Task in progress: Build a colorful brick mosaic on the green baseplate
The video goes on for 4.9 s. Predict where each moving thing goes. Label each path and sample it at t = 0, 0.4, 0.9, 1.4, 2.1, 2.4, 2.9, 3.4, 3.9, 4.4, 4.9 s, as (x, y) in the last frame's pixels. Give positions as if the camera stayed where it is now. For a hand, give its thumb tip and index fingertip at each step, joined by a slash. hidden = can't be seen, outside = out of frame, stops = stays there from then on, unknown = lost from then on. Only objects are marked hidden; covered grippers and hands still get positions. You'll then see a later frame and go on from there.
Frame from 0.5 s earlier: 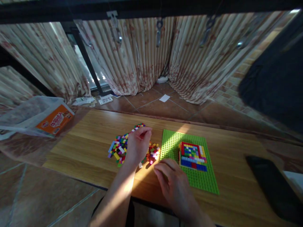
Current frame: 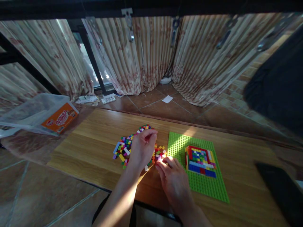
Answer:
small pink brick: hidden (158, 167) (176, 164) (211, 156) (199, 159) (195, 159) (194, 159) hidden hidden hidden hidden
left hand: (155, 134)/(159, 135) (157, 136)/(160, 134) (168, 142)/(172, 141) (177, 148)/(181, 150) (180, 151)/(183, 151) (180, 151)/(183, 151) (190, 161)/(194, 162) (191, 163)/(197, 163) (190, 163)/(195, 163) (191, 164)/(197, 163) (192, 163)/(198, 163)
right hand: (158, 164)/(156, 165) (159, 168)/(156, 169) (178, 165)/(172, 163) (214, 155)/(209, 152) (203, 161)/(197, 157) (199, 161)/(194, 160) (199, 161)/(192, 159) (201, 160)/(193, 159) (198, 159)/(193, 162) (202, 159)/(197, 157) (201, 159)/(196, 158)

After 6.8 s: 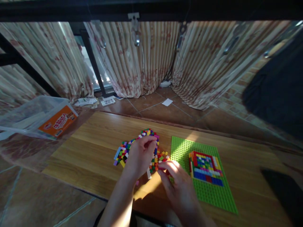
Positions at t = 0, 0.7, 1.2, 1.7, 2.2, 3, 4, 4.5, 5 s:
small pink-purple brick: (159, 166) (200, 165) (198, 166) (200, 167) (199, 166) hidden hidden hidden hidden
small light pink brick: (137, 183) (137, 183) (137, 183) (137, 183) (137, 183) (137, 183) (158, 166) (168, 158) (196, 163)
left hand: (155, 142)/(158, 141) (190, 167)/(196, 167) (194, 170)/(200, 170) (194, 170)/(200, 170) (194, 171)/(201, 168) (183, 157)/(189, 154) (137, 133)/(140, 131) (161, 146)/(164, 145) (187, 166)/(193, 167)
right hand: (162, 170)/(157, 168) (203, 165)/(199, 164) (201, 166)/(197, 165) (203, 164)/(200, 164) (202, 163)/(201, 164) (205, 162)/(201, 161) (141, 178)/(140, 181) (173, 166)/(167, 160) (201, 166)/(196, 164)

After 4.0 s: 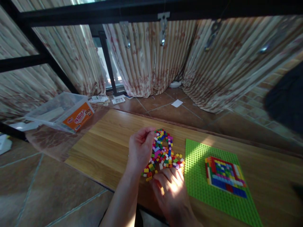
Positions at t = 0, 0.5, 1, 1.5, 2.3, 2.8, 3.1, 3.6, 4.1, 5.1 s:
small light pink brick: (174, 168) (185, 160) (216, 169) (213, 170) (215, 172) (215, 172) (215, 173) hidden hidden hidden
left hand: (154, 132)/(157, 131) (178, 148)/(181, 147) (205, 171)/(212, 173) (208, 174)/(214, 173) (211, 176)/(216, 179) (212, 185)/(215, 180) (210, 185)/(215, 178) (213, 184)/(214, 173) (204, 169)/(207, 164) (170, 138)/(169, 134)
right hand: (156, 177)/(155, 181) (191, 169)/(184, 163) (221, 173)/(215, 170) (216, 172)/(212, 171) (220, 169)/(216, 171) (220, 170)/(215, 171) (219, 169)/(215, 171) (243, 161)/(234, 159) (244, 162)/(238, 158) (169, 175)/(167, 166)

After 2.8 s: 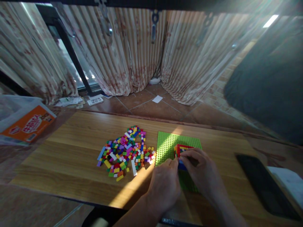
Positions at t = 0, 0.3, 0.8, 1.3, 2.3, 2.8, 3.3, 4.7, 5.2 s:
long white brick: (134, 167) (134, 167) (134, 167) (134, 167) (133, 164) (168, 156) (192, 162) (196, 164) (197, 164)
left hand: (176, 171)/(181, 166) (175, 171)/(181, 164) (178, 169)/(180, 160) (169, 158)/(173, 153) (136, 134)/(137, 131) (166, 153)/(167, 150) (182, 161)/(186, 160) (187, 158)/(179, 143) (187, 158)/(179, 143)
right hand: (182, 156)/(180, 157) (181, 155)/(179, 158) (199, 144)/(194, 144) (199, 145)/(197, 142) (138, 171)/(135, 162) (173, 159)/(166, 153) (200, 165)/(194, 164) (198, 165)/(195, 168) (201, 165)/(198, 164)

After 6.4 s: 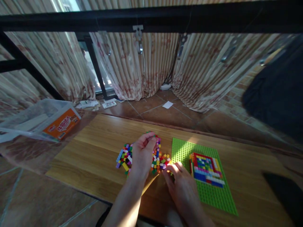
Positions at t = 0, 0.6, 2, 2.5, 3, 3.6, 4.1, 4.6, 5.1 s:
small pale pink brick: (164, 171) (214, 166) (212, 171) (212, 170) (209, 173) (209, 173) hidden hidden hidden
left hand: (158, 137)/(155, 134) (176, 146)/(174, 143) (189, 159)/(190, 155) (189, 159)/(191, 155) (189, 159)/(189, 155) (188, 157)/(188, 154) (163, 138)/(161, 134) (150, 136)/(149, 133) (160, 142)/(160, 139)
right hand: (166, 170)/(164, 171) (218, 169)/(215, 167) (219, 175)/(210, 172) (219, 174)/(212, 170) (217, 172)/(213, 168) (214, 173)/(211, 171) (209, 171)/(205, 169) (169, 170)/(164, 166) (166, 168)/(163, 165)

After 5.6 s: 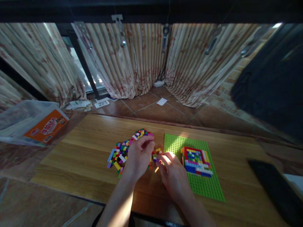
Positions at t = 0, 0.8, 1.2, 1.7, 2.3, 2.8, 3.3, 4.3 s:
small dark purple brick: (158, 160) (179, 152) (187, 154) (209, 153) (206, 167) (205, 167) (207, 168) hidden
small white brick: hidden (178, 148) (185, 151) (185, 150) (187, 151) (188, 152) (188, 153) (201, 160)
left hand: (154, 142)/(154, 138) (181, 151)/(182, 151) (186, 154)/(185, 154) (187, 153)/(184, 153) (189, 154)/(186, 154) (190, 154)/(187, 155) (190, 155)/(188, 156) (199, 164)/(197, 161)
right hand: (160, 162)/(155, 159) (181, 155)/(176, 153) (191, 156)/(184, 152) (212, 157)/(205, 154) (210, 167)/(204, 167) (208, 167)/(204, 168) (207, 166)/(206, 168) (208, 164)/(202, 160)

